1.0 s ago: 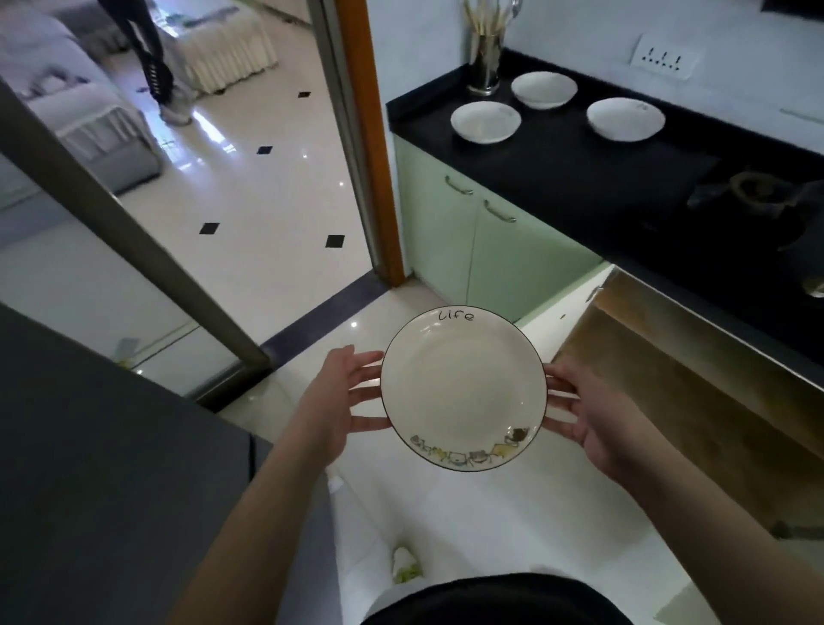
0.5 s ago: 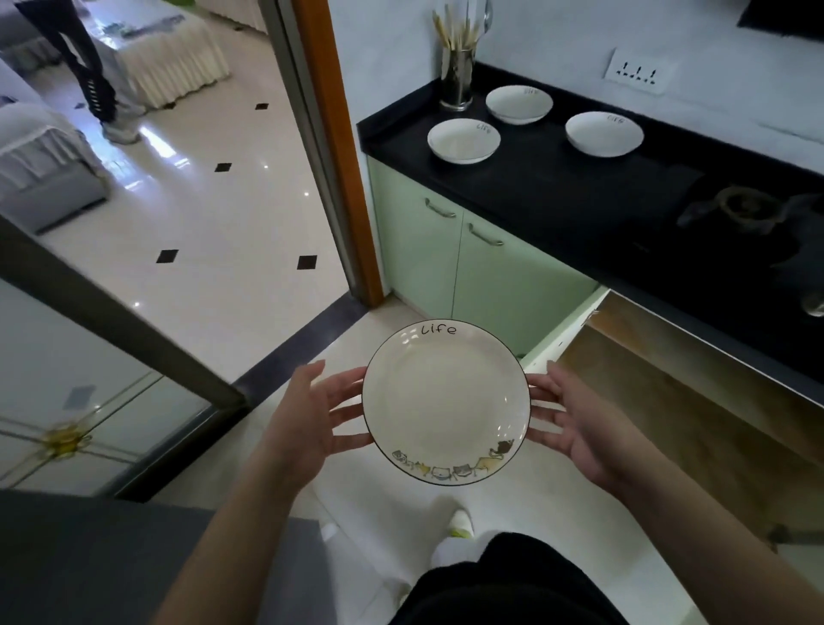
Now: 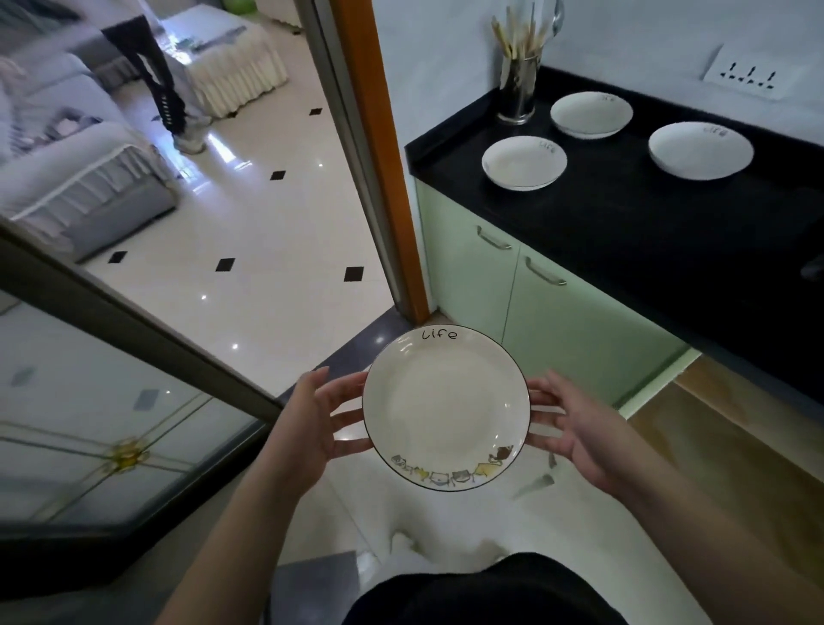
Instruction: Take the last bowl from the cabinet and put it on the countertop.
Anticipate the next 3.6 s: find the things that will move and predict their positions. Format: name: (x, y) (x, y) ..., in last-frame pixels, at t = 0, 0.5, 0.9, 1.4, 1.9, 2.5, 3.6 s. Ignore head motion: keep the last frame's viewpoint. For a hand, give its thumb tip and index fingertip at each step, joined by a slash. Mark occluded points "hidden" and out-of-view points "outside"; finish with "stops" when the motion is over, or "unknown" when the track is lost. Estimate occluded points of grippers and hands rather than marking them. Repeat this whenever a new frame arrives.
white shallow bowl with cartoon cats: (445, 407) (403, 310) (458, 267) (560, 227) (595, 200) (631, 198) (639, 211)
left hand: (325, 372)/(373, 381) (323, 273)/(355, 285) (404, 226)/(424, 237) (514, 176)/(529, 196) (561, 157)/(567, 177) (602, 158)/(603, 176) (612, 165)/(606, 181)
right hand: (543, 370)/(517, 387) (479, 290)/(460, 302) (529, 267)/(511, 272) (653, 234)/(618, 241) (676, 204)/(647, 213) (710, 204)/(683, 212) (713, 228)/(690, 231)

